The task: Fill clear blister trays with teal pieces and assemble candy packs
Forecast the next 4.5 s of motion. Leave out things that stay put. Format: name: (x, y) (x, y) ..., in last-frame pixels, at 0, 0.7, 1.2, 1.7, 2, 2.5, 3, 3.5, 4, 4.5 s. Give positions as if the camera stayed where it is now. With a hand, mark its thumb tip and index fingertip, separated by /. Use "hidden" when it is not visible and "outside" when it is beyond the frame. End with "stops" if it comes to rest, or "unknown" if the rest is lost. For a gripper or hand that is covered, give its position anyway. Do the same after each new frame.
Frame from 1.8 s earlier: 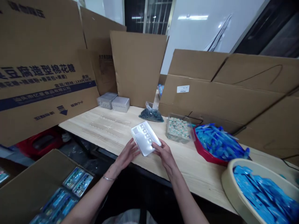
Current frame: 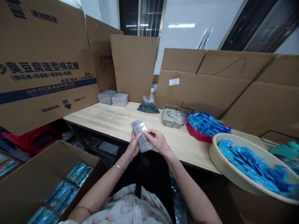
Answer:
stack of clear blister trays: (142, 136) (143, 136) (143, 137) (140, 137) (126, 145) (119, 152) (131, 141) (131, 141) (109, 157) (127, 142)
single clear blister tray: hidden hidden hidden (142, 131) (147, 116) (136, 117) (133, 115) stops
left hand: (141, 132)/(140, 127) (144, 132)/(141, 124) (144, 133)/(139, 123) (139, 131)/(138, 125) (122, 136)/(124, 134) (114, 141)/(115, 139) (130, 133)/(126, 125) (128, 132)/(126, 126) (106, 144)/(107, 142) (126, 133)/(123, 126)
right hand: (146, 133)/(145, 135) (144, 129)/(143, 131) (143, 127)/(143, 129) (144, 125)/(144, 127) (145, 118)/(144, 120) (134, 120)/(132, 121) (128, 128)/(129, 130) (134, 126)/(134, 128) (127, 133)/(126, 134) (123, 128)/(125, 130)

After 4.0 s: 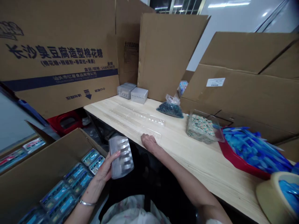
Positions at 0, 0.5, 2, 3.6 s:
stack of clear blister trays: (121, 157) (142, 148) (144, 151) (159, 147)
single clear blister tray: hidden hidden (172, 125) (179, 133)
left hand: (121, 151)/(122, 146) (147, 146)/(143, 133) (145, 148)/(143, 138) (166, 145)/(160, 131)
right hand: (145, 139)/(143, 140) (146, 140)/(147, 141) (166, 123)/(165, 119) (168, 138)/(167, 140)

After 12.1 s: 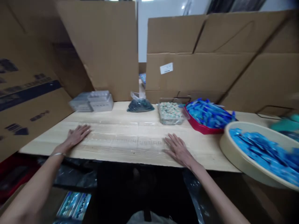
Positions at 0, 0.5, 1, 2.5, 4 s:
single clear blister tray: (150, 145) (155, 146) (157, 147) (160, 150) (160, 150)
right hand: (166, 150)/(165, 139) (167, 148)/(167, 138) (170, 141)/(168, 133) (177, 142)/(178, 137) (147, 150)/(146, 142)

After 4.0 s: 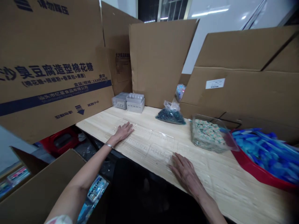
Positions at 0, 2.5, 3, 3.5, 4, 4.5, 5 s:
handful of dark teal pieces: hidden hidden hidden hidden (212, 160) (228, 190) (236, 202)
small teal piece: hidden hidden hidden hidden hidden (275, 207) (271, 215)
left hand: (133, 131)/(132, 125) (178, 114)/(176, 111) (178, 110)/(176, 108) unknown

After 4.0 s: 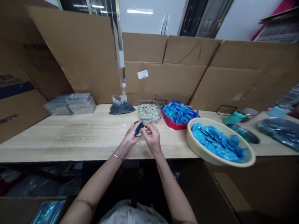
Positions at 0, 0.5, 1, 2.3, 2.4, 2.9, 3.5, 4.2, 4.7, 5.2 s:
handful of dark teal pieces: (139, 129) (149, 143) (154, 147) (149, 148) (148, 148) (146, 143) (145, 142) (142, 140) (143, 141) (144, 142)
small teal piece: hidden (161, 138) (162, 143) (169, 132) (169, 130) (167, 127) (166, 129) (158, 128) stops
left hand: (141, 122)/(140, 123) (153, 136)/(153, 136) (159, 142)/(156, 141) (154, 143)/(153, 143) (153, 143)/(152, 143) (151, 138)/(151, 138) (149, 137)/(149, 137) (144, 134)/(146, 135) (147, 136)/(147, 135) (147, 137)/(148, 137)
right hand: (143, 129)/(143, 125) (163, 138)/(162, 135) (162, 143)/(160, 142) (171, 133)/(170, 131) (171, 131)/(169, 129) (169, 129)/(165, 127) (168, 129)/(165, 129) (146, 139)/(146, 137) (150, 135)/(150, 134) (150, 138)/(151, 138)

